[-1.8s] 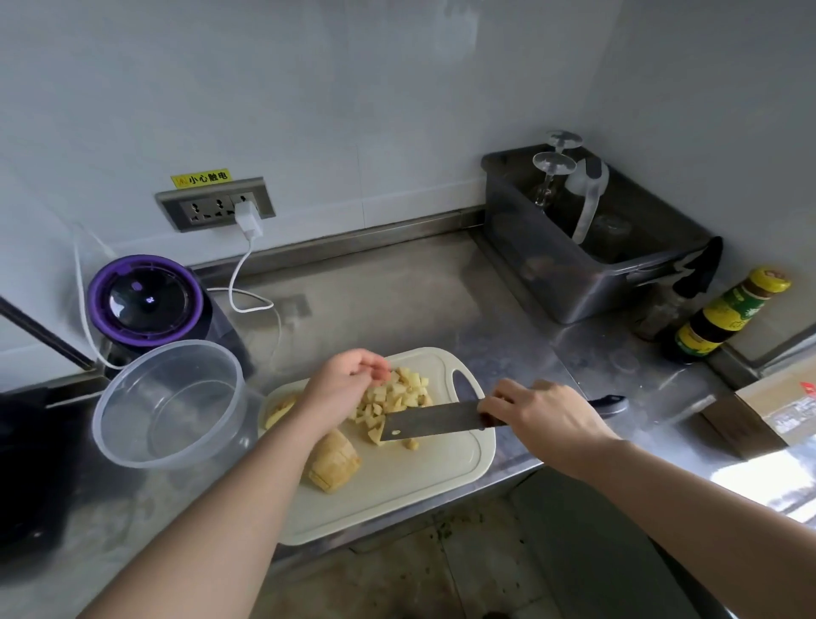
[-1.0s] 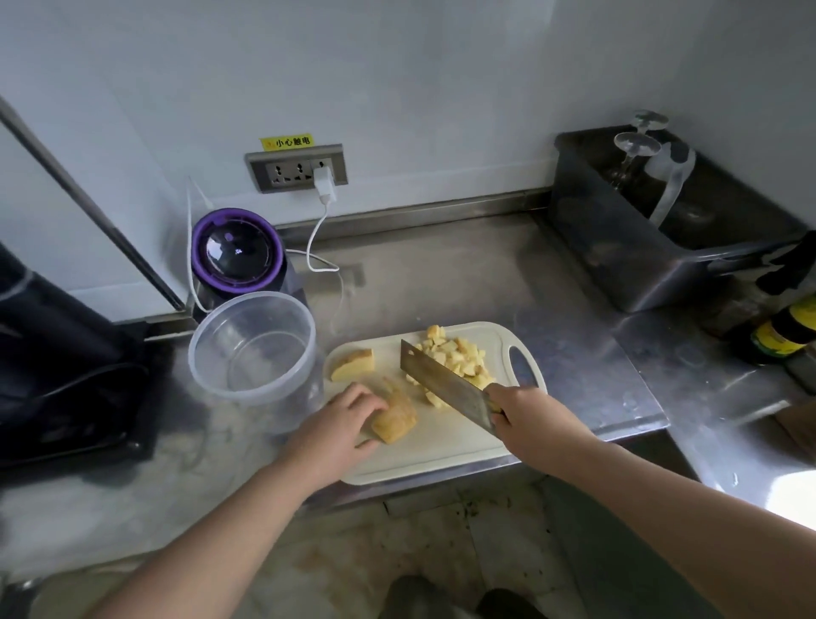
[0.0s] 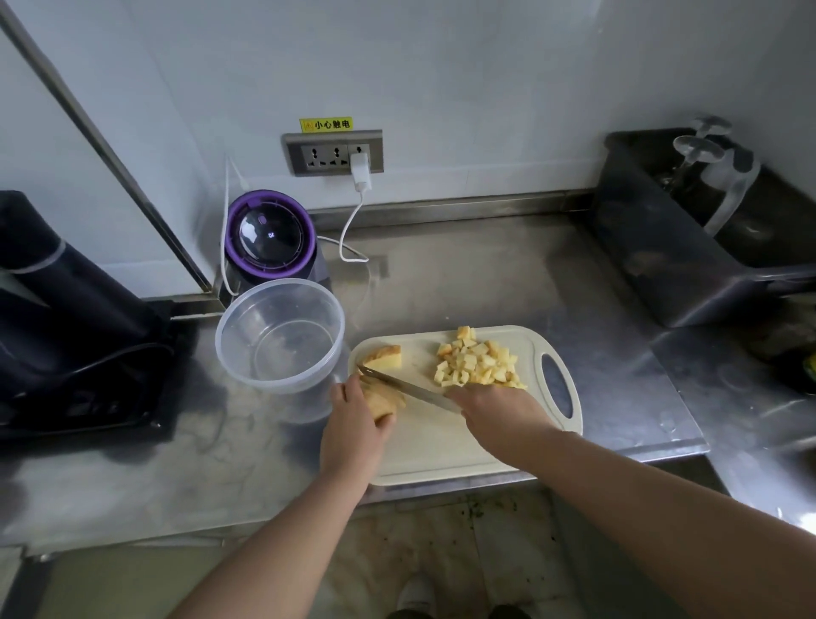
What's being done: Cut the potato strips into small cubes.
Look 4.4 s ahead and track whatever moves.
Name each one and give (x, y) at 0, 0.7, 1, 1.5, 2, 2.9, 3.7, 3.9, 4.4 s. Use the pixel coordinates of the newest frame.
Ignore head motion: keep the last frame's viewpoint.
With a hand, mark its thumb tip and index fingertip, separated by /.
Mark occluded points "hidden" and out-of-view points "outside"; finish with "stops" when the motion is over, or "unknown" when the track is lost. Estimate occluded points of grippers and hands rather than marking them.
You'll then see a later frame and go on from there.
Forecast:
steel kitchen knife: (427, 396) (446, 402) (449, 405) (441, 403) (489, 419) (470, 422) (470, 422) (466, 426) (479, 411)
small stack of potato strips: hidden hidden hidden (378, 426) (434, 432) (444, 419) stops
left hand: (394, 405)/(354, 368) (372, 420)/(367, 397) (365, 444)/(368, 415) (383, 436)/(375, 415) (443, 427)/(428, 421) (436, 424)/(442, 420) (431, 420)/(435, 404) (433, 422)/(434, 408) (447, 419)/(440, 410)
right hand: (475, 399)/(446, 388) (489, 414)/(469, 402) (490, 422)/(474, 403) (491, 418)/(469, 400) (529, 435)/(516, 433) (502, 462)/(486, 433) (505, 463)/(489, 439) (498, 466)/(483, 441) (519, 448)/(496, 416)

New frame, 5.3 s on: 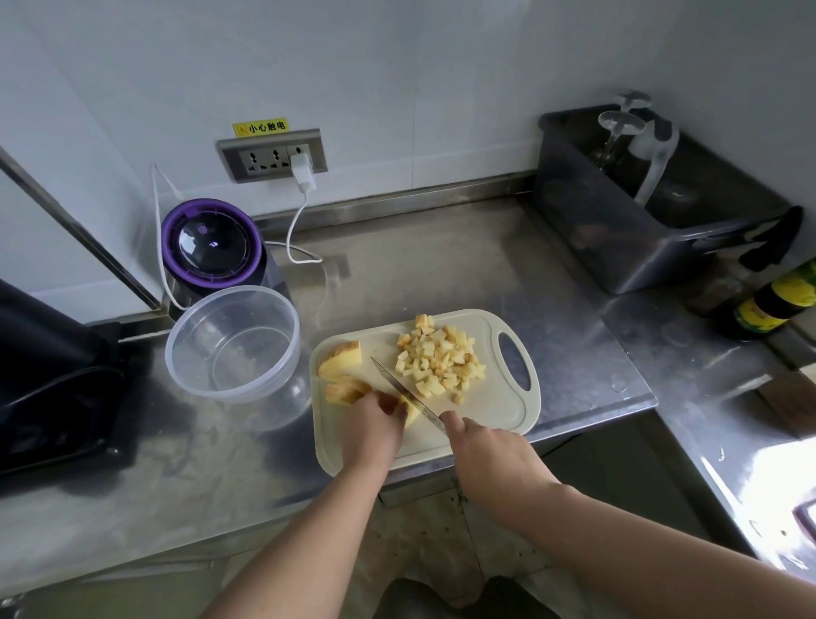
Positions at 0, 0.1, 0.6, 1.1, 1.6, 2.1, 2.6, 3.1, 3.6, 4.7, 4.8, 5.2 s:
steel kitchen knife: (422, 407) (421, 406) (420, 407) (425, 405) (423, 412) (421, 413) (420, 417) (430, 397) (445, 394) (428, 448) (428, 450) (444, 438)
small stack of potato strips: (408, 408) (408, 407) (400, 406) (408, 411) (407, 412) (406, 413) (401, 408) (408, 408) (396, 417) (389, 432) (389, 433) (396, 432)
left hand: (405, 397)/(405, 403) (404, 398)/(404, 401) (405, 397)/(401, 396) (402, 396)/(399, 399) (400, 404)/(399, 405) (399, 405)/(399, 405) (398, 406)/(400, 402) (410, 412)/(398, 412) (400, 417)/(392, 400) (395, 431)/(386, 425) (394, 432)/(386, 426) (400, 429)/(382, 406)
right hand: (469, 450)/(443, 415) (468, 451)/(443, 416) (466, 450)/(439, 420) (465, 440)/(440, 406) (457, 450)/(436, 412) (463, 454)/(439, 417) (459, 462)/(433, 420) (466, 436)/(446, 396) (481, 417)/(465, 397) (479, 484)/(449, 452) (480, 488)/(449, 450) (494, 467)/(470, 448)

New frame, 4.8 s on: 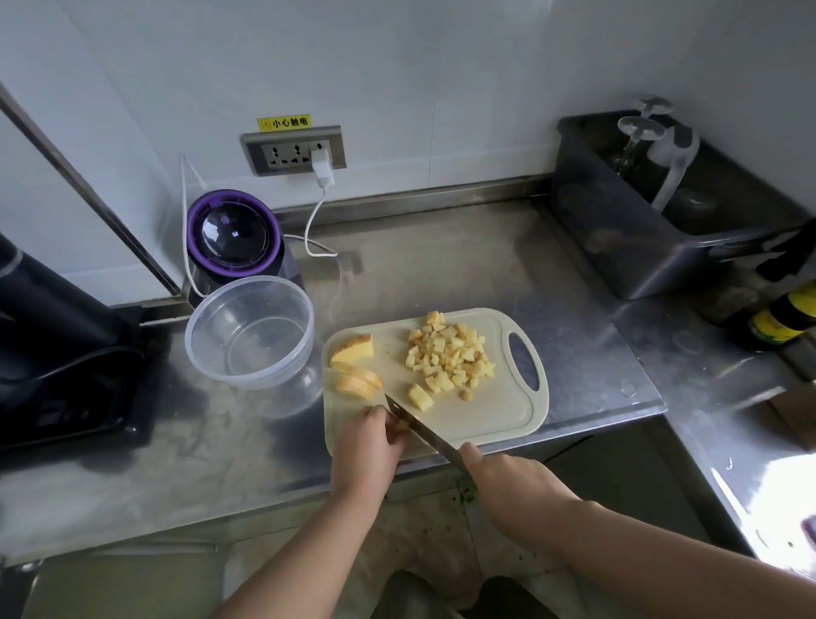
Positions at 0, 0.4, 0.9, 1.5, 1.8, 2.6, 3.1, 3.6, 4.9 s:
steel kitchen knife: (436, 443) (453, 432) (493, 373) (510, 349) (502, 355) (455, 409) (448, 423) (443, 428) (444, 366)
small stack of potato strips: (398, 425) (405, 424) (413, 409) (431, 344) hidden hidden hidden hidden hidden
left hand: (403, 425)/(395, 419) (409, 422)/(392, 399) (414, 409)/(411, 401) (430, 345)/(431, 325) (419, 386)/(437, 366) (427, 413)/(413, 396) (419, 413)/(410, 405) (417, 412)/(410, 403) (342, 391)/(345, 373)
right hand: (485, 482)/(456, 444) (501, 462)/(478, 443) (517, 396)/(509, 369) (536, 369)/(528, 342) (526, 372)/(515, 343) (502, 437)/(476, 411) (501, 452)/(474, 432) (489, 470)/(461, 437) (485, 379)/(460, 352)

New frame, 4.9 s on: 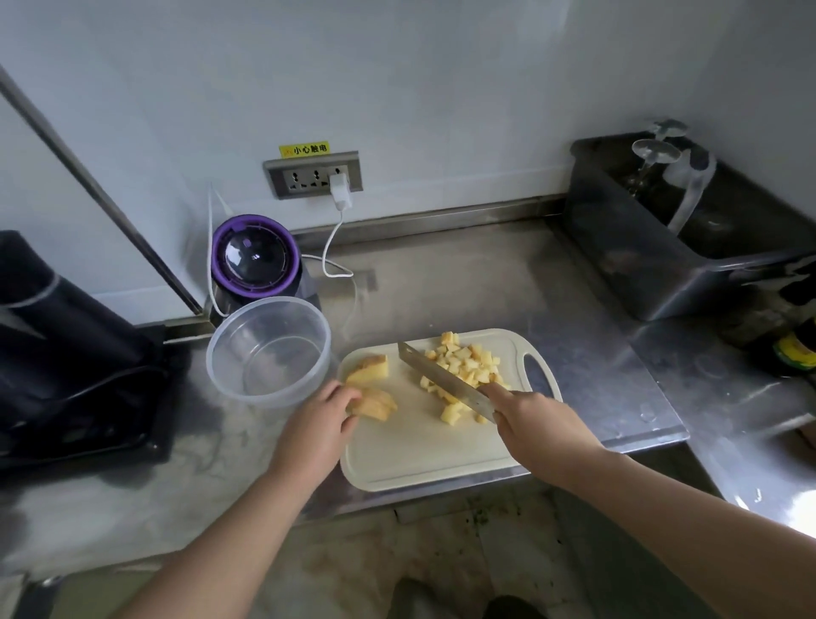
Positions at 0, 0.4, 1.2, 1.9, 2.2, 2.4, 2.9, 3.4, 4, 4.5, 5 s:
steel kitchen knife: (459, 389) (462, 390) (447, 404) (465, 422) (454, 429) (449, 423) (445, 422) (457, 415) (442, 428) stops
stack of potato slices: hidden hidden hidden (409, 436) (417, 433) (424, 423) (427, 422) (429, 425) (427, 431) stops
left hand: (357, 412)/(360, 394) (360, 435)/(358, 412) (362, 410)/(368, 386) (418, 440)/(400, 428) (404, 438)/(407, 405) (417, 428)/(410, 406) (419, 428)/(411, 408) (430, 419)/(418, 412) (422, 421)/(421, 423) stops
right hand: (500, 403)/(475, 375) (498, 403)/(477, 375) (482, 412)/(461, 386) (503, 446)/(483, 413) (486, 466)/(468, 437) (482, 460)/(462, 427) (477, 462)/(458, 427) (494, 454)/(469, 411) (485, 477)/(459, 432) (482, 473)/(457, 435) (479, 465)/(457, 425)

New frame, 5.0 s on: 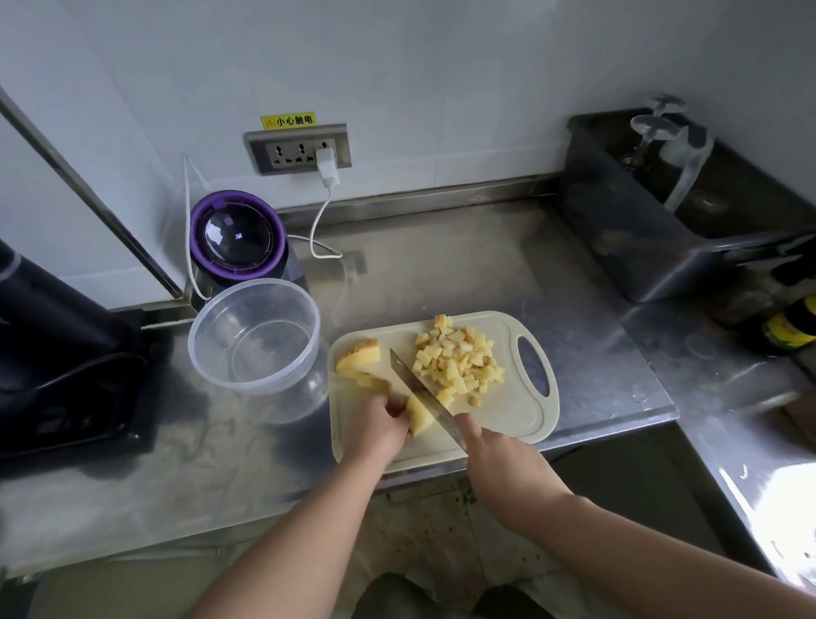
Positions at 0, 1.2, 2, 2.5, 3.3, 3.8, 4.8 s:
steel kitchen knife: (437, 410) (437, 408) (440, 416) (435, 417) (449, 409) (444, 452) (508, 370)
thin potato slices: hidden hidden hidden hidden (418, 396) (389, 450) (395, 453)
left hand: (415, 408)/(415, 406) (411, 407)/(412, 406) (420, 408)/(422, 408) (416, 408)/(420, 411) (322, 350)/(329, 345) (401, 461)/(394, 443) (427, 408)/(440, 399)
right hand: (474, 449)/(452, 410) (472, 451)/(452, 415) (478, 459)/(454, 417) (476, 464)/(451, 416) (498, 422)/(447, 385) (469, 456)/(424, 435) (542, 393)/(522, 372)

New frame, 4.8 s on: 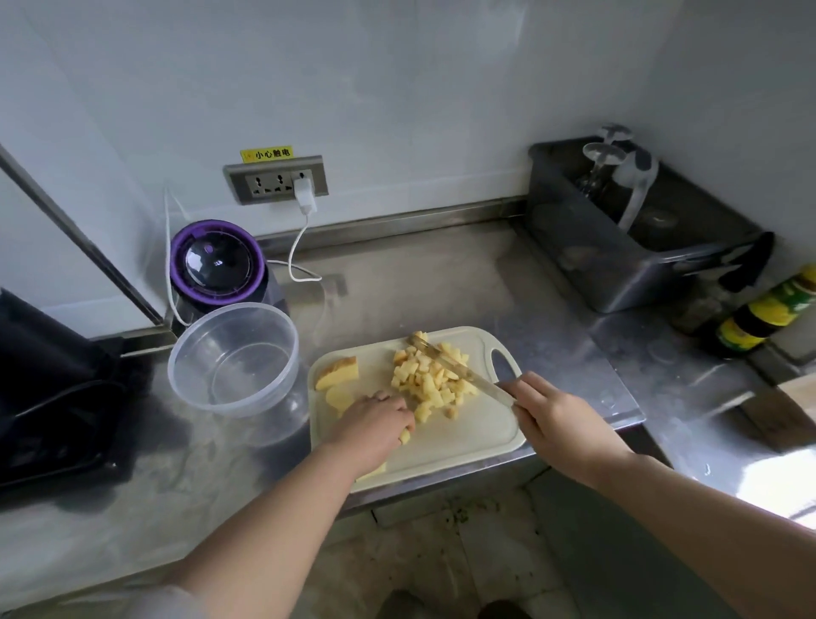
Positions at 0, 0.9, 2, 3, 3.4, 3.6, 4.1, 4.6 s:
steel kitchen knife: (478, 380) (427, 435) (461, 392) (434, 435) (432, 436) (436, 429) stops
stack of potato slices: (404, 434) (399, 429) (400, 378) hidden hidden hidden hidden hidden
thin potato slices: (374, 471) (374, 471) (374, 471) (368, 451) (389, 439) (399, 426) stops
left hand: (404, 422)/(417, 413) (400, 421)/(395, 423) (404, 382)/(401, 371) (374, 464)/(350, 425) (395, 447)/(369, 413) (400, 435)/(376, 403) (416, 429)/(402, 402) (404, 426)/(384, 392)
right hand: (511, 401)/(491, 382) (473, 471)/(450, 450) (502, 420)/(483, 393) (471, 458)/(455, 443) (466, 465)/(449, 443) (473, 458)/(455, 437) (465, 459)/(448, 436) (465, 456)/(448, 433)

